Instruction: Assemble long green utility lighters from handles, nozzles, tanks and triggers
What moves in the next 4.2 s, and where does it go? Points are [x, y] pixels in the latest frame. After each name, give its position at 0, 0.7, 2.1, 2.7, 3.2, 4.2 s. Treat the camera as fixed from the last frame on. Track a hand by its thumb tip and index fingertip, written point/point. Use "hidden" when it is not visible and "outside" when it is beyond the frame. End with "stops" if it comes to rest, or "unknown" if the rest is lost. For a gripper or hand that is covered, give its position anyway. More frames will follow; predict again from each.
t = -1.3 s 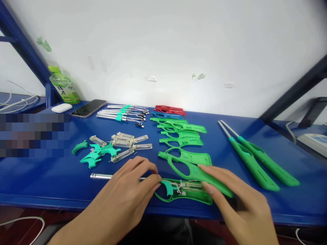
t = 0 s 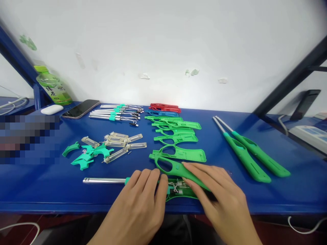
green lighter handle cover shell: [185, 172] [186, 174] [185, 178] [176, 184] [175, 183] [171, 165]
green lighter body with metal nozzle and trigger: [171, 189] [169, 192] [164, 186] [162, 186] [162, 185] [155, 168]
left hand: [154, 194]/[165, 177] [159, 205]/[165, 181] [145, 176]/[151, 161] [138, 176]/[150, 175] [134, 180]/[151, 173] [113, 159]/[132, 153]
right hand: [190, 179]/[183, 166] [189, 179]/[183, 166] [199, 182]/[190, 169] [183, 188]/[175, 176] [185, 188]/[175, 176] [173, 171]/[171, 148]

